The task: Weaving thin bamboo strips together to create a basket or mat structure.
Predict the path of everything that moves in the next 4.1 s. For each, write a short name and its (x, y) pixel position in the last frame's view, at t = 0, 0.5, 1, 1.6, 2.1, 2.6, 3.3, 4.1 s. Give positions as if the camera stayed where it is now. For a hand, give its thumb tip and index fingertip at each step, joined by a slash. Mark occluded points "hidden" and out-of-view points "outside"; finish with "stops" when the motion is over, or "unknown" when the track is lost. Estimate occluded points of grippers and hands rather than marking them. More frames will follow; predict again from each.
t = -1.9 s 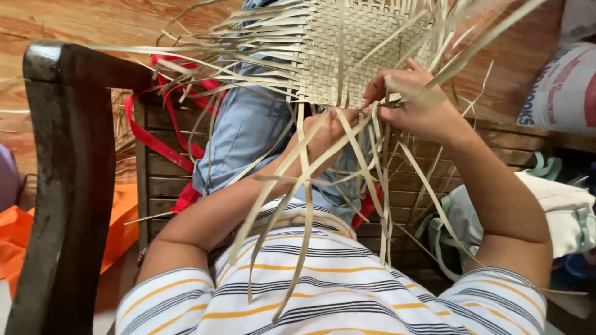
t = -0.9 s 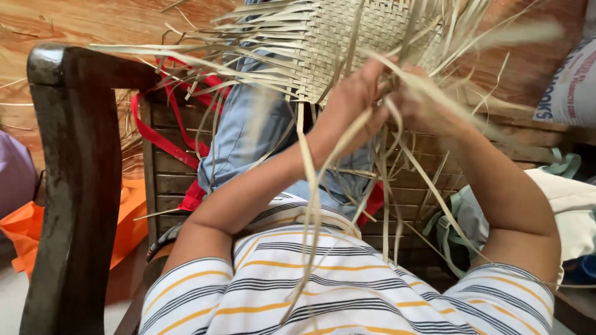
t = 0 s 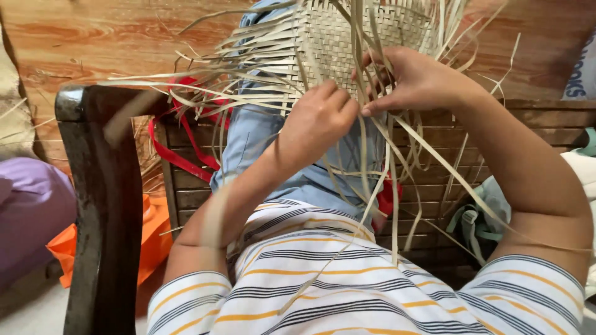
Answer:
left hand: (345, 112)/(347, 108) (360, 102)/(352, 104) (395, 91)/(369, 76) (384, 96)/(381, 96) (379, 85)/(381, 87) (376, 86)/(377, 86) (363, 78)/(357, 86) (376, 76)/(375, 79)
right hand: (371, 114)/(358, 82) (382, 103)/(374, 103) (390, 112)/(393, 101) (408, 77)/(412, 73) (410, 80)/(415, 83) (409, 82)/(417, 83) (407, 141)/(418, 127) (390, 95)/(393, 96)

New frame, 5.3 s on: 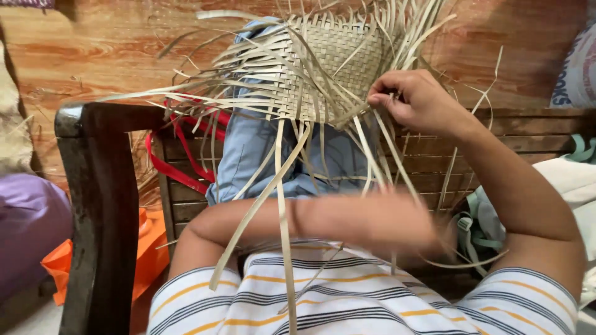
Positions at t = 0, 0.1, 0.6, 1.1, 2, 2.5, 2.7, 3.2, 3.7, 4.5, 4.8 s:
left hand: (411, 238)/(422, 240) (388, 142)/(402, 136) (366, 99)/(369, 91) (359, 104)/(353, 102) (360, 108)/(367, 96) (384, 156)/(384, 158) (389, 199)/(388, 197) (362, 112)/(366, 92) (365, 124)/(361, 118) (349, 111)/(345, 107) (344, 107)/(344, 110)
right hand: (375, 101)/(373, 101) (380, 102)/(373, 99) (389, 101)/(376, 102) (370, 99)/(373, 103) (370, 105)/(365, 102) (370, 99)/(372, 98) (371, 97)/(375, 95) (374, 99)/(370, 99) (365, 98)/(367, 102) (363, 103)/(364, 102) (385, 89)/(393, 46)

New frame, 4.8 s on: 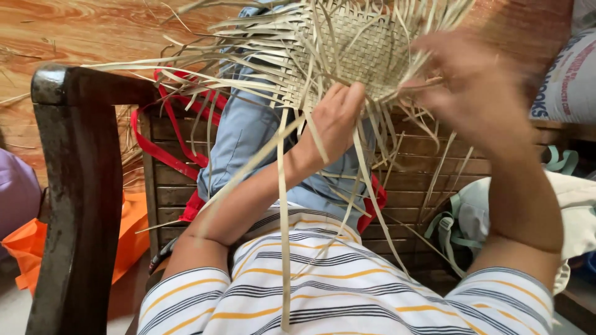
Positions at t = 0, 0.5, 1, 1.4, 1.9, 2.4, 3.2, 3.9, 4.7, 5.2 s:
partly woven bamboo strip mat: (345, 58) (350, 54) (344, 56) (348, 53) (347, 54) (350, 56) (353, 57) (354, 58) (359, 57) (353, 55)
left hand: (358, 102)/(358, 105) (373, 106)/(371, 98) (362, 111)/(350, 110) (364, 106)/(356, 103) (371, 103)/(371, 97) (380, 125)/(388, 114) (369, 119)/(380, 103) (366, 107)/(374, 92) (372, 126)/(379, 118) (369, 116)/(374, 108)
right hand: (404, 87)/(421, 43) (377, 116)/(373, 103) (376, 108)/(381, 110) (375, 106)/(370, 101) (383, 104)/(376, 108) (386, 101)/(375, 60) (379, 100)/(378, 98) (383, 111)/(376, 105) (381, 107)/(378, 107) (376, 106)/(358, 88)

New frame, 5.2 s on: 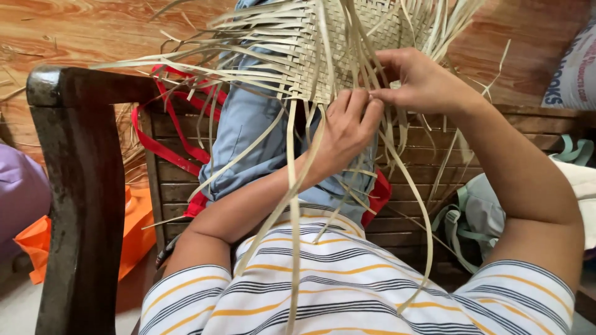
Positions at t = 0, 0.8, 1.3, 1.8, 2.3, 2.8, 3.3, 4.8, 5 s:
partly woven bamboo strip mat: (352, 47) (352, 44) (355, 42) (360, 47) (362, 46) (365, 48) (368, 42) (362, 48) (370, 43)
left hand: (370, 110)/(375, 101) (360, 89)/(360, 65) (366, 94)/(355, 66) (368, 132)/(363, 130) (358, 228)/(366, 228) (356, 247)/(360, 238) (362, 123)/(372, 113) (375, 121)/(377, 100) (347, 97)/(356, 80)
right hand: (377, 99)/(358, 81) (375, 104)/(366, 98) (371, 66)/(366, 101) (379, 104)/(371, 89) (383, 95)/(379, 86) (379, 94)/(385, 82) (375, 95)/(379, 79) (364, 105)/(349, 68) (367, 102)/(353, 70)

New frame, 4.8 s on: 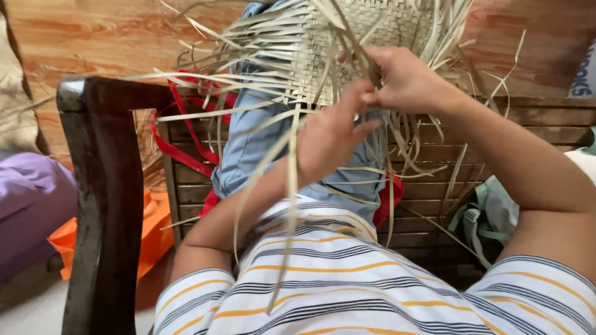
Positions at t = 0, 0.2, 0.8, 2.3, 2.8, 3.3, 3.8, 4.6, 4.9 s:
left hand: (368, 120)/(368, 98) (331, 97)/(338, 80) (342, 108)/(336, 106) (400, 75)/(413, 63) (374, 76)/(367, 80) (353, 73)/(355, 82) (374, 76)/(368, 80) (377, 69)/(370, 67) (364, 71)/(373, 60)
right hand: (360, 105)/(343, 69) (363, 101)/(347, 70) (363, 101)/(350, 67) (372, 94)/(376, 95) (373, 88)/(378, 78) (386, 80)/(386, 70) (388, 77)/(387, 68) (394, 79)/(396, 76) (392, 77)/(397, 77)

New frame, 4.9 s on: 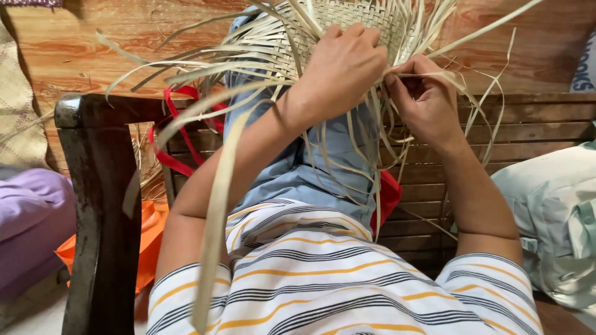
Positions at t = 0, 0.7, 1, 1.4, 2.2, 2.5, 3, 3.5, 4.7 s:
left hand: (357, 74)/(365, 63) (376, 96)/(379, 86) (372, 69)/(376, 70) (366, 78)/(375, 51) (362, 74)/(367, 56) (378, 110)/(383, 100) (366, 110)/(372, 100) (362, 92)/(358, 96) (367, 77)/(363, 72)
right hand: (384, 79)/(389, 79) (391, 77)/(394, 76) (388, 81)/(390, 79) (394, 100)/(410, 82) (383, 107)/(380, 98) (397, 101)/(384, 99) (388, 104)/(380, 98) (382, 107)/(379, 99) (383, 100)/(369, 94)

